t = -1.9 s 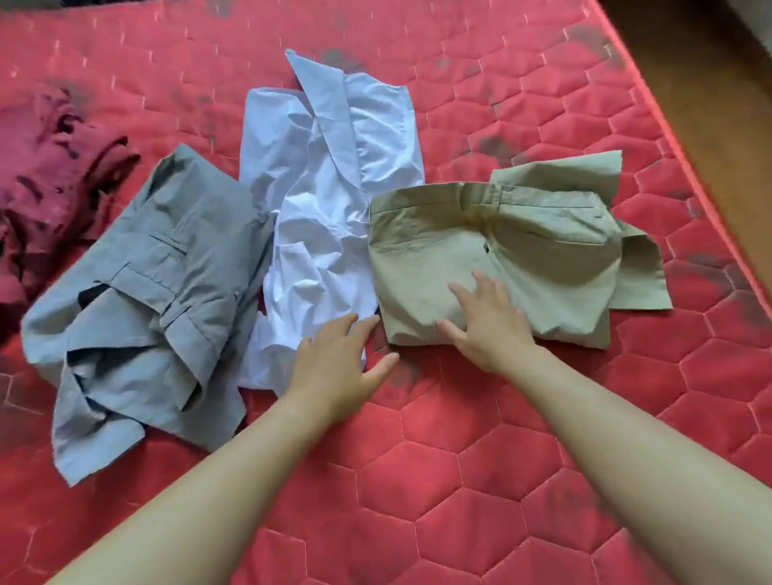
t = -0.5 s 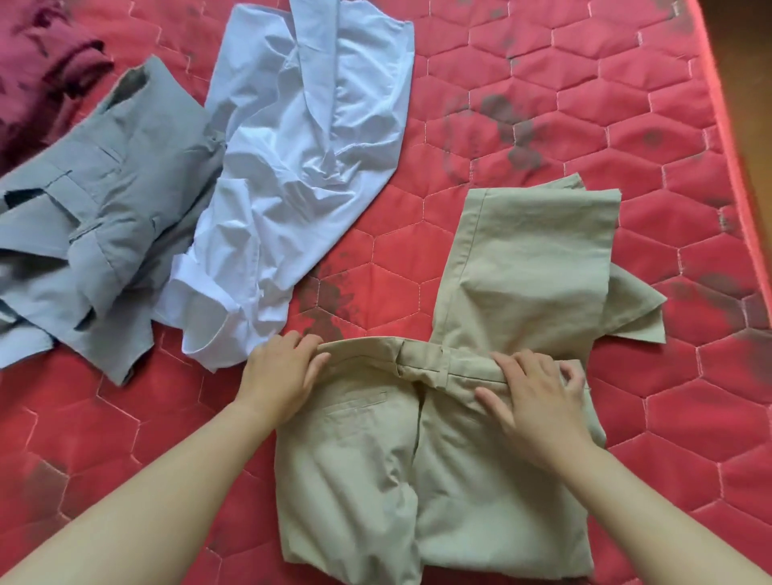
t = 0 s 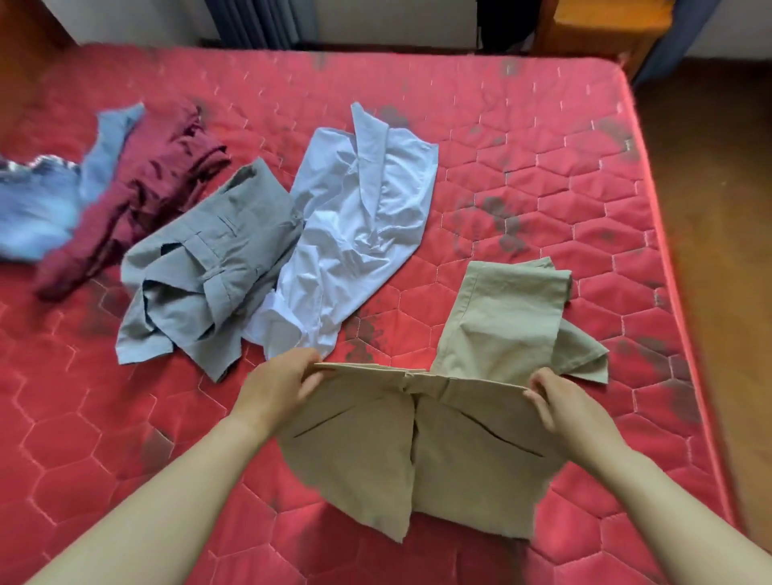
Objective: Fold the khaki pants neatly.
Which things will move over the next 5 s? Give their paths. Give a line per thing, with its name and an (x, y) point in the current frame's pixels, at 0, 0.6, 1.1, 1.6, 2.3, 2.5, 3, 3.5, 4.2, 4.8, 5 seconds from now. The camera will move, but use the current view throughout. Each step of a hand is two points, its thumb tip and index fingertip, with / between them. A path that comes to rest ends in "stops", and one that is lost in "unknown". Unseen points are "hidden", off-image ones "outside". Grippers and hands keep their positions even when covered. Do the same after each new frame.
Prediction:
right hand: (525, 392)/(537, 397) (138, 537)/(195, 364) unknown

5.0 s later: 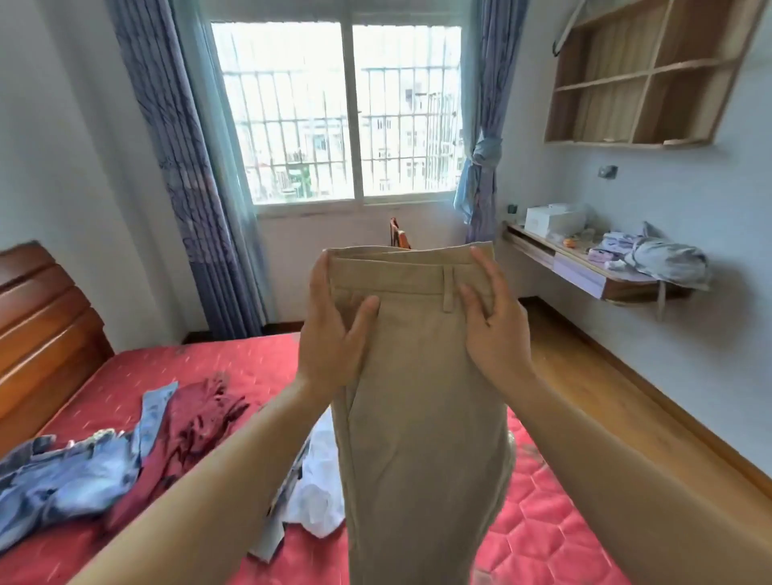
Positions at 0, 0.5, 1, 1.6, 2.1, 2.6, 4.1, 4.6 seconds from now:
khaki pants: (420, 416) (472, 481) (460, 421) (452, 484) (440, 521) (439, 562) outside outside
left hand: (370, 294)/(330, 251) (445, 445)/(427, 405) (435, 384)/(419, 368) (425, 530)/(413, 525) (409, 568)/(393, 559) outside outside outside
right hand: (464, 283)/(473, 246) (506, 444)/(510, 418) (469, 372)/(474, 356) (480, 541)/(488, 517) outside/(477, 563) outside outside outside

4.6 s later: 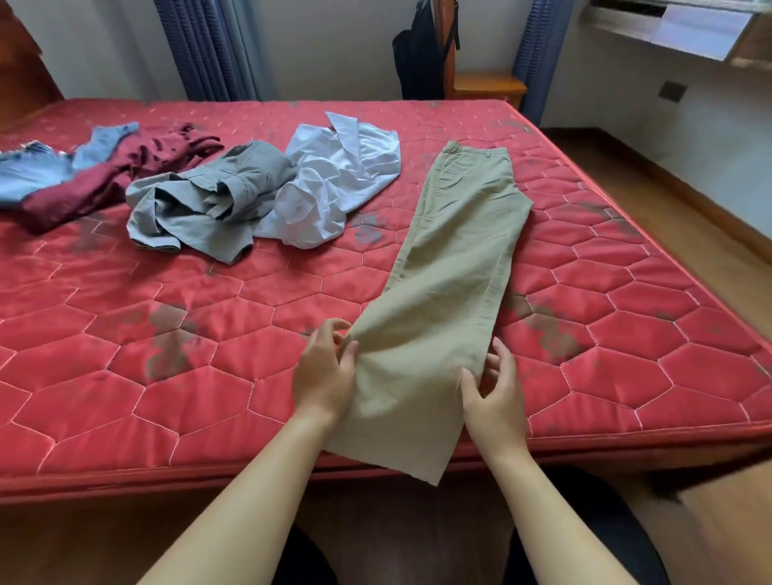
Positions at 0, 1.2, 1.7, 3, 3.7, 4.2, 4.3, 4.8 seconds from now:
khaki pants: (440, 302) (475, 316) (468, 313) (573, 46) (486, 200) (498, 228) stops
left hand: (353, 340)/(348, 326) (412, 361)/(398, 339) (403, 335)/(398, 327) (542, 65)/(534, 60) (465, 214)/(446, 202) (487, 263)/(475, 252) (490, 267)/(483, 259) (479, 232)/(482, 222)
right hand: (463, 368)/(488, 336) (526, 379)/(539, 355) (504, 365)/(509, 341) (678, 97)/(667, 76) (518, 215)/(530, 202) (546, 264)/(538, 244) (548, 281)/(530, 261) (541, 204)/(535, 204)

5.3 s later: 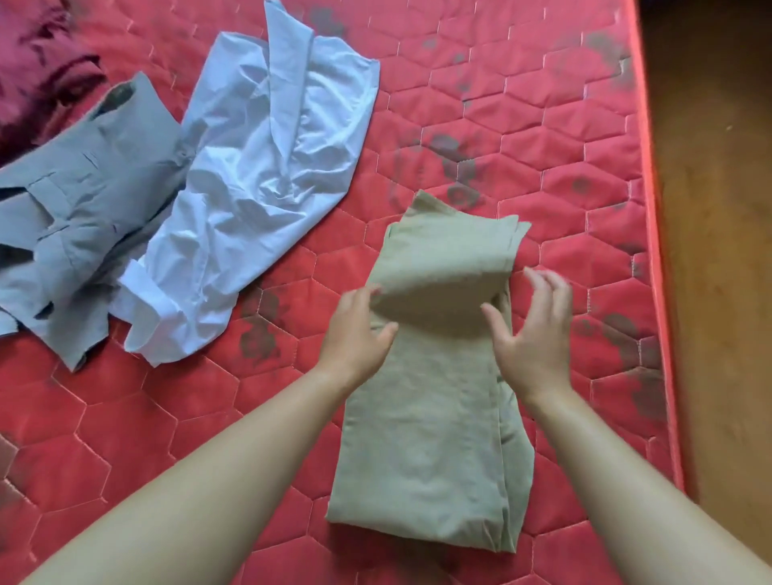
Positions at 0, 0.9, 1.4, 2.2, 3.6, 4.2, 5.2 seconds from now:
khaki pants: (437, 380) (438, 381) (439, 372) (436, 408) (435, 378) (439, 396) (472, 352)
left hand: (391, 322)/(379, 285) (381, 420)/(371, 396) (382, 400)/(370, 357) (399, 331)/(380, 297) (348, 527)/(346, 497) outside/(374, 548) (416, 305)/(396, 278)
right hand: (489, 304)/(526, 272) (486, 435)/(508, 407) (485, 401)/(511, 373) (492, 333)/(516, 310) (458, 559)/(456, 526) outside/(451, 557) (554, 301)/(563, 281)

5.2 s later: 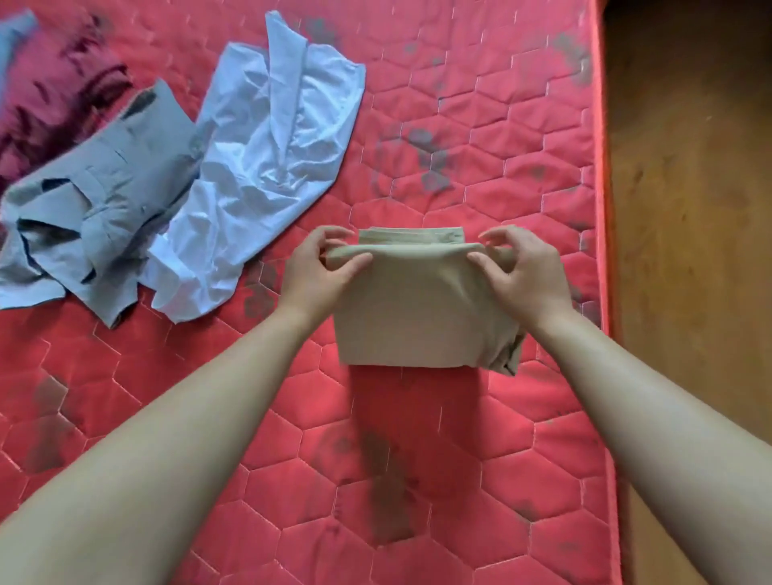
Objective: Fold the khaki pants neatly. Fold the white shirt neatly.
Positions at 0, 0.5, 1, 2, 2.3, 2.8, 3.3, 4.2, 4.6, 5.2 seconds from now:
khaki pants: (422, 302) (407, 302) (437, 367) (451, 366) stops
white shirt: (259, 169) (259, 169) (259, 169) (259, 169) (259, 169) (260, 196) (243, 207) (248, 239) stops
left hand: (369, 257)/(355, 237) (368, 300)/(340, 266) (400, 337)/(384, 295) (156, 273)/(149, 250) (82, 249)/(75, 227) (111, 296)/(103, 269) (204, 324)/(207, 296) (247, 331)/(250, 308) (303, 364)/(320, 355) (288, 357)/(289, 353)
right hand: (473, 254)/(482, 239) (447, 289)/(468, 259) (473, 360)/(494, 332) (199, 287)/(224, 271) (126, 251)/(153, 232) (232, 317)/(241, 303) (268, 326)/(278, 304) (295, 402)/(317, 384) (290, 412)/(316, 400) (283, 397)/(295, 395)

